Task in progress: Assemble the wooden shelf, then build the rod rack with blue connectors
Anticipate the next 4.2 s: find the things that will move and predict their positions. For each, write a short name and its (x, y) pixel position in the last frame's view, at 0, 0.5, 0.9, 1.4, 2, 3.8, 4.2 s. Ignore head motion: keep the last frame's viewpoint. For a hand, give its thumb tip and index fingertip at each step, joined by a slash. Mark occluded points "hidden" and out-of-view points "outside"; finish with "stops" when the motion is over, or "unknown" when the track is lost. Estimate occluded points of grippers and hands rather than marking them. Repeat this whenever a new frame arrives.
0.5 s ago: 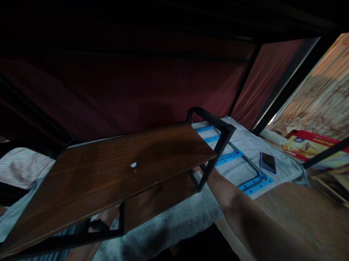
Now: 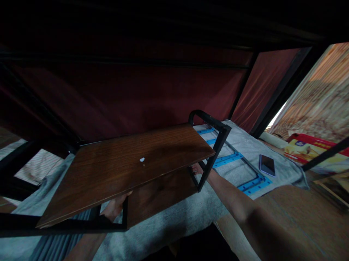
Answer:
wooden shelf with black metal frame: hidden (134, 174) (139, 173) (149, 170) (149, 172) (158, 169) (159, 169)

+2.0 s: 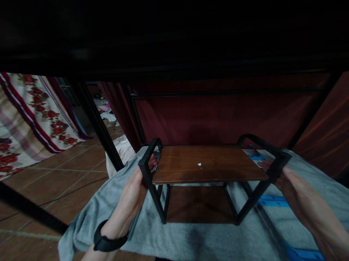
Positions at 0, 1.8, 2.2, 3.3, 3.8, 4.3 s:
left hand: (146, 164)/(153, 159) (149, 182)/(152, 184) (150, 184)/(150, 183) (150, 179)/(147, 187) unknown
right hand: (283, 166)/(266, 163) (279, 173)/(276, 178) (280, 174)/(276, 181) (278, 172)/(273, 181) (281, 169)/(276, 180) (279, 172)/(276, 182)

